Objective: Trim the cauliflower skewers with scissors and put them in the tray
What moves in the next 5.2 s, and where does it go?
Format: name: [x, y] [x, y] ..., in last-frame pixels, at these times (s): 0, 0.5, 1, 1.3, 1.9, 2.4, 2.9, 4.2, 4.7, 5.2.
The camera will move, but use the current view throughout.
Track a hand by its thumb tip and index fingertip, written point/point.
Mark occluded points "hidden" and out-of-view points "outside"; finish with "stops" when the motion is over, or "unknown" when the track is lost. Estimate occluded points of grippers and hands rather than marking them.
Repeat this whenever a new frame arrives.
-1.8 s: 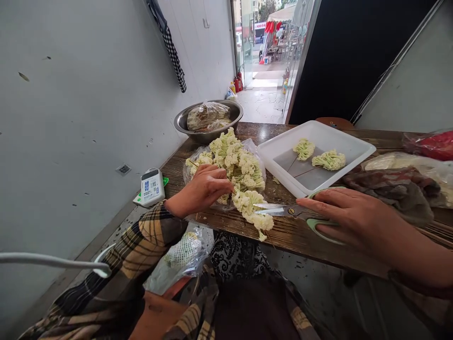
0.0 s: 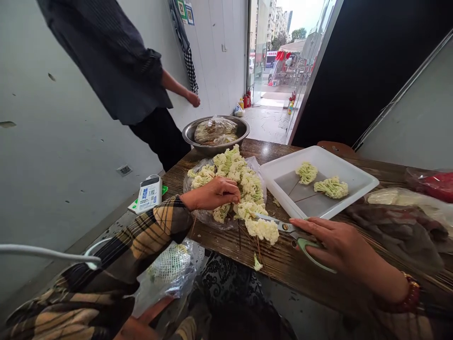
green-handled scissors: [292, 232] [304, 222] [304, 204] [284, 200] [285, 213] [293, 227] [293, 241] [300, 240] stops
cauliflower skewer: [257, 221] [254, 214] [246, 183] [242, 175] [234, 169] [209, 158] [206, 174] [237, 207] [237, 208] [238, 201]
left hand: [242, 200]/[238, 207] [238, 196]/[233, 203] [221, 179]/[223, 181] [217, 178]/[222, 178] [207, 173]/[209, 176] [193, 180]/[197, 188] [195, 198]/[200, 206] [231, 226]/[234, 213] [232, 226]/[231, 219] unknown
right hand: [306, 241]/[291, 222] [309, 234]/[299, 217] [304, 214]/[299, 198] [289, 209]/[281, 194] [291, 223]/[282, 208] [294, 237]/[287, 220] [303, 255]/[297, 239] [239, 241]/[252, 203] [244, 244]/[252, 209] [230, 279]/[221, 275]

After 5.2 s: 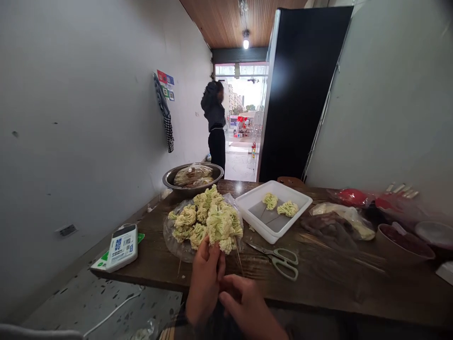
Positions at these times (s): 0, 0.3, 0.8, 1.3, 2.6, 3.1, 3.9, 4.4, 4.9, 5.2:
cauliflower skewer: [223, 226] [226, 226] [257, 215] [276, 199] [301, 181] [330, 185] [302, 185] [296, 185] [288, 193] [283, 198]
right hand: [223, 298]/[214, 296] [229, 295]/[228, 293] [260, 259]/[259, 264] [270, 235]/[269, 241] [296, 204]/[293, 204] [317, 201]/[314, 203] [295, 205]/[293, 208] [296, 206]/[291, 206] [298, 204]/[293, 206] [301, 203]/[296, 206]

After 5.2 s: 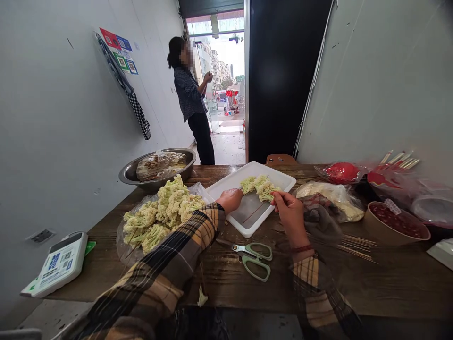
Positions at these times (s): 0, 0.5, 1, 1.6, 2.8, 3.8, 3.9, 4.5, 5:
green-handled scissors: [247, 255] [247, 255] [247, 255] [252, 258] [268, 255] stops
large cauliflower piece: [155, 237] [155, 237] [155, 237] [155, 237] [155, 237] [163, 242] [161, 242] [145, 252] [138, 254]
left hand: [236, 201]/[240, 202] [237, 193]/[240, 188] [229, 318]/[239, 297] [159, 295]/[168, 292] [139, 279]/[143, 263] [156, 256]/[158, 239] [153, 258]/[154, 240] [136, 275]/[132, 250] [117, 280]/[123, 252]
right hand: [275, 193]/[270, 195] [274, 196]/[271, 197] [269, 232]/[268, 231] [250, 272]/[248, 260] [183, 272]/[186, 271] [183, 274]/[184, 272] [183, 276]/[183, 273] [184, 287]/[182, 277] [169, 299]/[172, 280]

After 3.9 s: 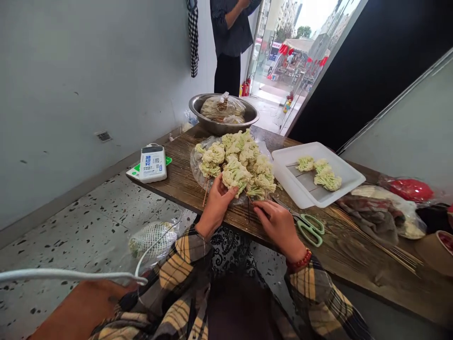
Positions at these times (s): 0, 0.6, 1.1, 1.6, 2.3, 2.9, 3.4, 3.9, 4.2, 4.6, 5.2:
large cauliflower piece: [236, 176] [232, 178] [241, 177] [267, 182] [259, 196] [262, 199] [269, 201] [265, 202] [269, 198] [268, 199] [271, 211]
left hand: [238, 185]/[230, 172] [236, 191]/[223, 172] [240, 189]/[231, 169] [265, 200]/[255, 174] [258, 189]/[245, 199] [259, 189]/[250, 200] [269, 200]/[262, 195] [263, 200]/[268, 192] [262, 197]/[269, 189] [263, 200]/[270, 193] [262, 205]/[270, 203]
right hand: [256, 209]/[251, 207] [258, 217]/[254, 209] [262, 220]/[257, 207] [270, 215]/[261, 205] [275, 215]/[266, 213] [278, 219]/[269, 217] [268, 215]/[269, 200] [264, 219]/[267, 201] [264, 209]/[269, 180] [265, 204]/[262, 178] [266, 210]/[268, 194]

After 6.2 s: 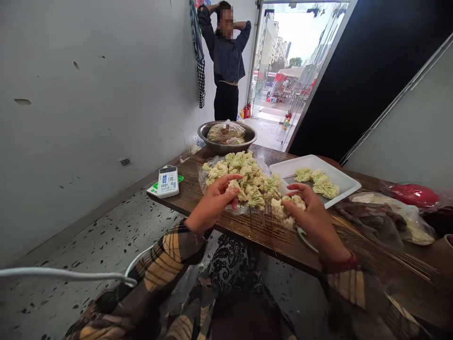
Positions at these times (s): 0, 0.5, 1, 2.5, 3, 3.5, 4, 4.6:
green-handled scissors: [306, 236] [306, 236] [306, 236] [353, 256] [293, 247] [278, 235] [269, 225] [276, 224]
large cauliflower piece: [287, 210] [263, 186] [268, 186] stops
small cauliflower floret: [236, 190] [232, 196] [245, 204] [249, 209] [245, 211] [246, 212] [242, 209] [240, 208]
left hand: [240, 189]/[242, 178] [230, 201]/[229, 188] [242, 209]/[239, 201] [247, 214]/[243, 206] [242, 217]/[240, 209] [247, 217]/[244, 208] [244, 212]/[241, 207] [240, 211]/[241, 201]
right hand: [283, 202]/[287, 191] [258, 177]/[261, 168] [314, 226]/[311, 217] [353, 270]/[347, 247] [291, 260]/[291, 235] [280, 253]/[276, 223] [272, 237]/[269, 221] [280, 241]/[278, 219]

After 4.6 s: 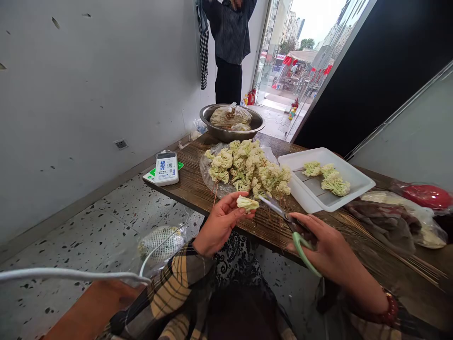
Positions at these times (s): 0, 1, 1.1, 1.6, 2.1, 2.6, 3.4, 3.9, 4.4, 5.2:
green-handled scissors: [292, 225] [292, 232] [293, 231] [297, 234] [293, 235] [288, 231] [287, 230] [289, 229] [287, 232] [288, 227]
small cauliflower floret: [248, 203] [255, 213] [258, 213] [253, 210] [254, 210] [252, 204] [254, 205] [254, 208] [255, 208] [250, 207]
left hand: [248, 207]/[248, 195] [258, 219]/[253, 211] [258, 217]/[253, 209] [255, 217]/[255, 202] [255, 216]/[255, 202] [254, 208]/[253, 198] [256, 210]/[255, 201] [258, 214]/[256, 202] [256, 212]/[254, 201] [248, 208]/[248, 196]
right hand: [290, 241]/[288, 217] [295, 247]/[287, 224] [296, 244]/[289, 224] [299, 253]/[293, 227] [297, 255]/[289, 230] [291, 249]/[285, 227] [291, 247]/[283, 224] [292, 246]/[284, 223] [288, 244]/[281, 225] [290, 239]/[285, 219]

